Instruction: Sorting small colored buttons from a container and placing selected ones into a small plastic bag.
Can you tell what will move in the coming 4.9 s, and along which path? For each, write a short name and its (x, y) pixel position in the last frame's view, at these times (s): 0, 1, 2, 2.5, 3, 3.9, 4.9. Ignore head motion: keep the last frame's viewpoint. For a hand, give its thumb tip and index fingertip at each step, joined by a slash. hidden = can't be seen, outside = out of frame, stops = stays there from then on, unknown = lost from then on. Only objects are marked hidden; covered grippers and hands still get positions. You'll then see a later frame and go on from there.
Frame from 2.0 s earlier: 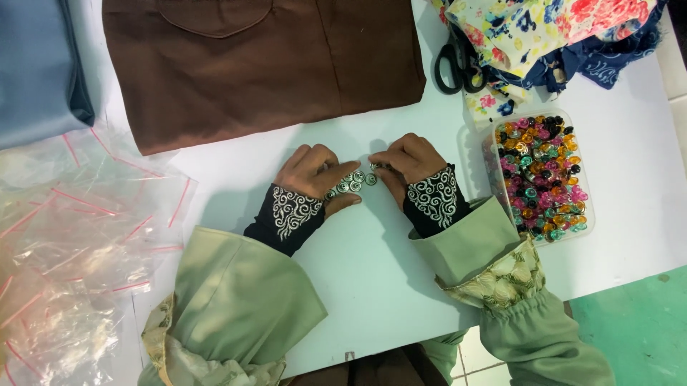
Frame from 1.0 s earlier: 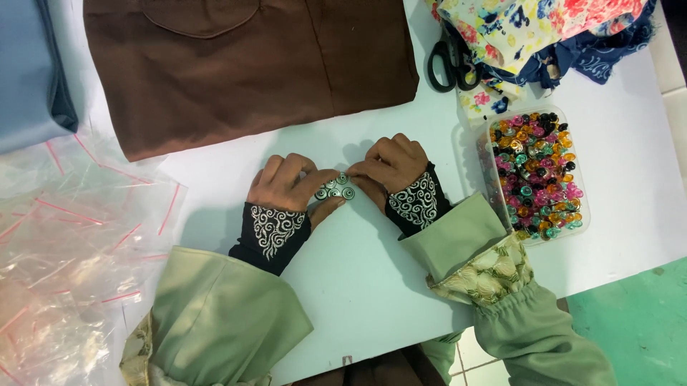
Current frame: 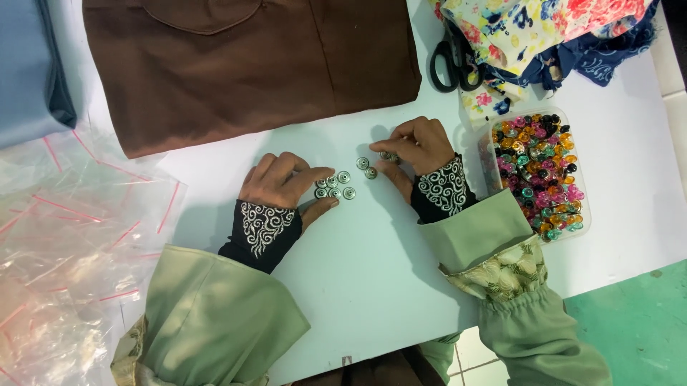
gray translucent button: (321, 193) (321, 193) (336, 181) (350, 170) hidden hidden hidden
gray translucent button: (321, 182) (321, 181) (340, 173) (352, 161) hidden hidden hidden
left hand: (331, 192)/(325, 171) (325, 195)/(323, 169) (335, 179)/(332, 168) (351, 167)/(346, 151) (374, 174)/(362, 145) (363, 167)/(356, 146) (360, 247)/(346, 208)
right hand: (377, 158)/(373, 142) (361, 168)/(359, 167) (390, 145)/(382, 134) (383, 159)/(374, 140) (378, 166)/(372, 139) (384, 149)/(376, 136) (357, 168)/(347, 150)

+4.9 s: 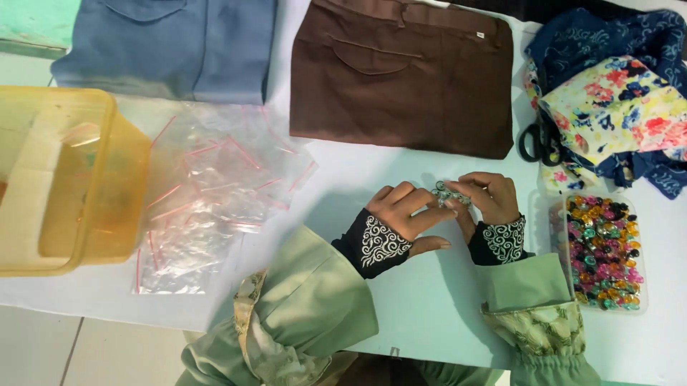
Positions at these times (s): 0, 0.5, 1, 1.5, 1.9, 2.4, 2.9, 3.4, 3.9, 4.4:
small clear zip bag: hidden hidden (291, 171) (387, 192) (405, 192) (404, 197) (405, 198) stops
left hand: (454, 244)/(450, 212) (377, 164)/(375, 133) (284, 151)/(288, 136) (402, 200)/(403, 171) (406, 196)/(402, 195) (407, 199)/(400, 193) (413, 202)/(405, 193) (411, 215)/(408, 199) (414, 192)/(401, 204) (412, 204)/(407, 204)
right hand: (449, 196)/(448, 179) (362, 185)/(361, 162) (309, 177)/(307, 174) (398, 213)/(392, 190) (412, 197)/(419, 181) (415, 197)/(414, 187) (402, 199)/(403, 189) (409, 200)/(410, 192) (404, 201)/(403, 194) (405, 203)/(403, 196)

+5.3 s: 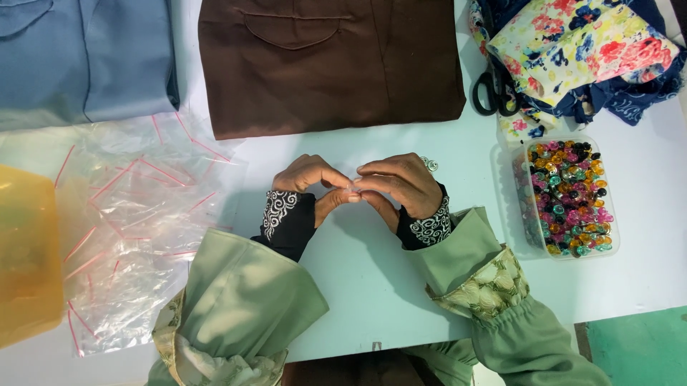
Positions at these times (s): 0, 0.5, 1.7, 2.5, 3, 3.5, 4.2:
small clear zip bag: (355, 189) (363, 181) (363, 188) (353, 190) (347, 194) (348, 189) (358, 175)
left hand: (363, 203)/(351, 185) (364, 187)/(358, 184) (361, 191)/(362, 188) (364, 201)/(351, 188) (370, 210)/(362, 166) (370, 196)/(358, 152) (360, 183)/(354, 153)
right hand: (360, 187)/(355, 181) (364, 182)/(363, 175) (359, 188)/(362, 174) (361, 186)/(361, 191) (364, 193)/(360, 195) (359, 189)/(352, 181) (352, 189)/(343, 170)

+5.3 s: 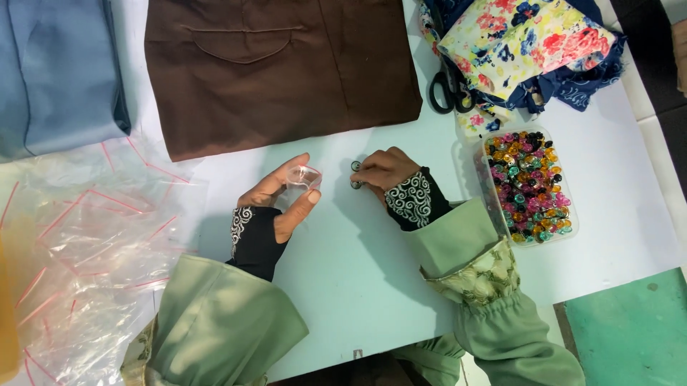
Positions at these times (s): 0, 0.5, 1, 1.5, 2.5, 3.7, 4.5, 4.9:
small clear zip bag: (299, 186) (299, 184) (299, 185) (309, 192) (327, 212) (319, 199) (326, 202) (299, 185)
gray translucent button: (355, 183) (351, 195) (342, 199) hidden hidden hidden hidden hidden
left hand: (317, 202)/(302, 159) (318, 196)/(304, 156) (320, 198)/(306, 158) (330, 206)/(316, 164) (349, 226)/(340, 198) (334, 211)/(326, 171) (343, 215)/(341, 182) (314, 189)/(305, 155)
right hand: (363, 181)/(353, 170) (360, 174)/(355, 172) (345, 197)/(341, 198) (359, 200)/(347, 193) (345, 196)/(335, 194) (364, 161)/(363, 158) (362, 183)/(354, 181) (369, 166)/(366, 164)

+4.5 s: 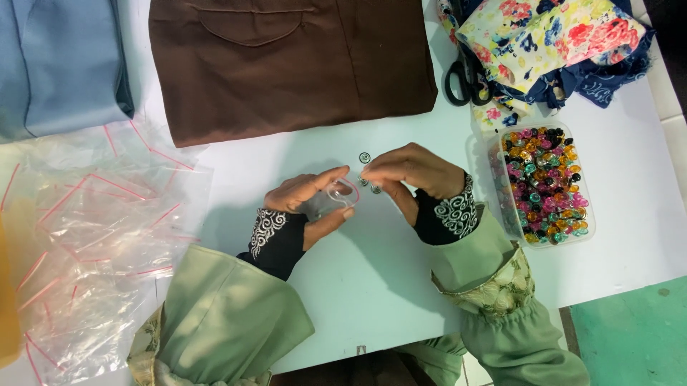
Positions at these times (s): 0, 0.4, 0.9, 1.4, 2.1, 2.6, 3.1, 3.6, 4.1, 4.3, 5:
small clear zip bag: (335, 197) (307, 178) (307, 178) (310, 179) (314, 183) (338, 198) (324, 188) (323, 187) (323, 187) (325, 187) (317, 183)
gray translucent button: (365, 158) (365, 158) (365, 157) (367, 158) (358, 174) (349, 192) hidden hidden hidden hidden hidden
left hand: (352, 211)/(350, 176) (323, 184)/(314, 147) (322, 182)/(312, 144) (324, 186)/(316, 149) (329, 196)/(319, 155) (344, 200)/(349, 165) (337, 207)/(330, 160) (339, 201)/(328, 159) (337, 202)/(328, 161) (335, 208)/(329, 160) (338, 199)/(325, 157)
right hand: (373, 179)/(365, 177) (379, 161)/(377, 158) (379, 158)/(368, 154) (371, 157)/(367, 154) (374, 161)/(367, 161) (348, 179)/(352, 178) (386, 173)/(380, 159) (379, 168)/(375, 168) (376, 166)/(374, 165) (375, 161)/(375, 161) (383, 166)/(381, 160)

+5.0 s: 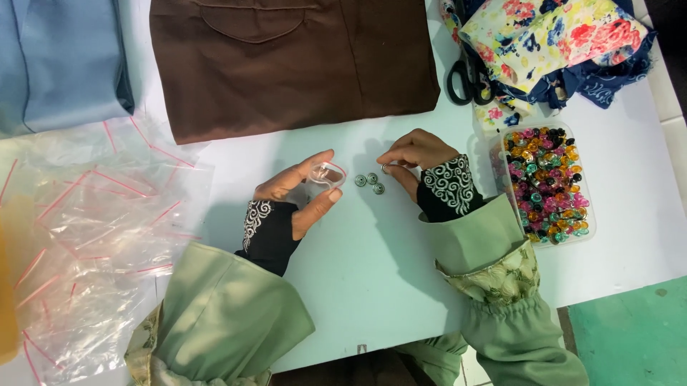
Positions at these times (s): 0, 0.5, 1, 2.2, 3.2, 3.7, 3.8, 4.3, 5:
small clear zip bag: (321, 181) (327, 185) (334, 192) (337, 193) (318, 179) (344, 199) (343, 198) (317, 181) (337, 196)
gray translucent button: (378, 189) (378, 189) (378, 189) hidden hidden (375, 184) (358, 197) hidden hidden
left hand: (342, 197)/(328, 155) (343, 198)/(332, 157) (352, 206)/(344, 163) (348, 198)/(352, 168) (333, 189)/(321, 151) (356, 190)/(351, 169) (352, 189)/(349, 174) (337, 196)/(323, 153) (352, 204)/(346, 165)
right hand: (387, 164)/(384, 159) (386, 166)/(380, 168) (370, 168)/(365, 162) (367, 182)/(367, 174) (377, 188)/(374, 178) (378, 186)/(379, 182) (366, 189)/(367, 188) (358, 185)/(353, 182) (370, 177)/(367, 169)

